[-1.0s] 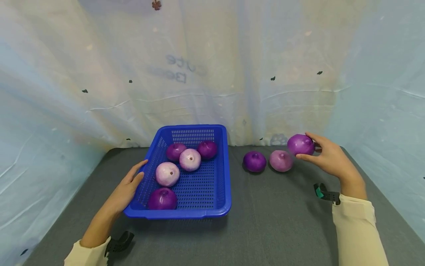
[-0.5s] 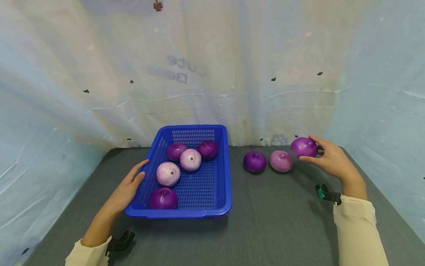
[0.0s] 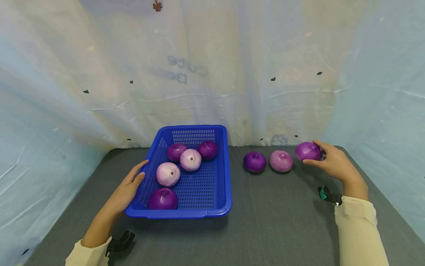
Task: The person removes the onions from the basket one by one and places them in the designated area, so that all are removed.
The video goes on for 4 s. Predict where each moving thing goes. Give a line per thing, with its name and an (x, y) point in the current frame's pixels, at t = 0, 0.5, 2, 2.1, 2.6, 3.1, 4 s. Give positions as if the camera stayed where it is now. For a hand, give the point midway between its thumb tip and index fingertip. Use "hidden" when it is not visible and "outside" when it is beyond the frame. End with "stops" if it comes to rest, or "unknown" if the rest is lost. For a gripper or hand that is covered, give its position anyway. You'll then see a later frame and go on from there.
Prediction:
bright purple onion: (308, 152) (309, 156) (309, 161) stops
right hand: (307, 151) (308, 155) (308, 156) (309, 155) (309, 147) (309, 143) (298, 143)

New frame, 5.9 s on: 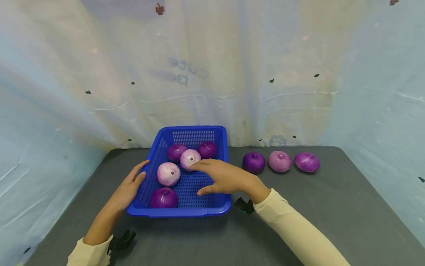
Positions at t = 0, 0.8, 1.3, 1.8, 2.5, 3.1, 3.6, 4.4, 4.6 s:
dark purple onion: (164, 199) (164, 199) (166, 200) (176, 198) (177, 191) (190, 188) (198, 183) (217, 165) (225, 162)
right hand: (190, 181) (164, 197) (166, 199) (174, 198) (173, 190) (183, 188) (193, 181) (213, 165) (221, 160)

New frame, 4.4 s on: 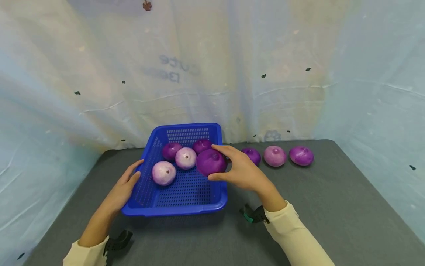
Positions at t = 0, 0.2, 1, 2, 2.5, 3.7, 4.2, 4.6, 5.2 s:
dark purple onion: (211, 163) (220, 158) (249, 159) (257, 165) (254, 176) (253, 179) stops
right hand: (207, 162) (215, 157) (246, 158) (254, 166) (252, 176) (256, 176) (255, 169) (231, 157) (199, 145)

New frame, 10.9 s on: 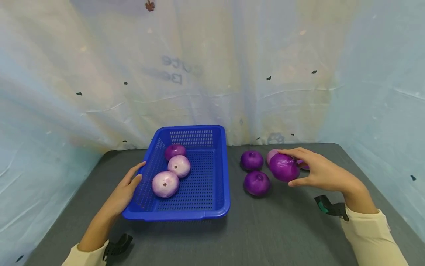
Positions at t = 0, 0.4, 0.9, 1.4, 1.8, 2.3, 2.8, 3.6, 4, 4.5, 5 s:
dark purple onion: (284, 167) (288, 168) (292, 169) (289, 172) (289, 176) (287, 181) stops
right hand: (281, 168) (283, 169) (288, 170) (286, 174) (286, 176) (284, 182) (284, 181) (287, 180) (289, 175) (291, 169) (285, 166)

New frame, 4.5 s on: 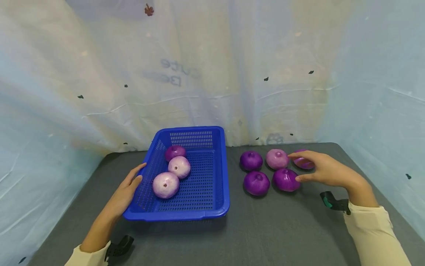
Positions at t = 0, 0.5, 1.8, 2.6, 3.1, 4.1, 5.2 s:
purple onion with pale base: (166, 185) (166, 185) (166, 185) (166, 185) (166, 185) (161, 201) (167, 201)
right hand: (290, 168) (284, 166) (239, 162) (195, 174) (180, 177) (159, 192) (164, 197)

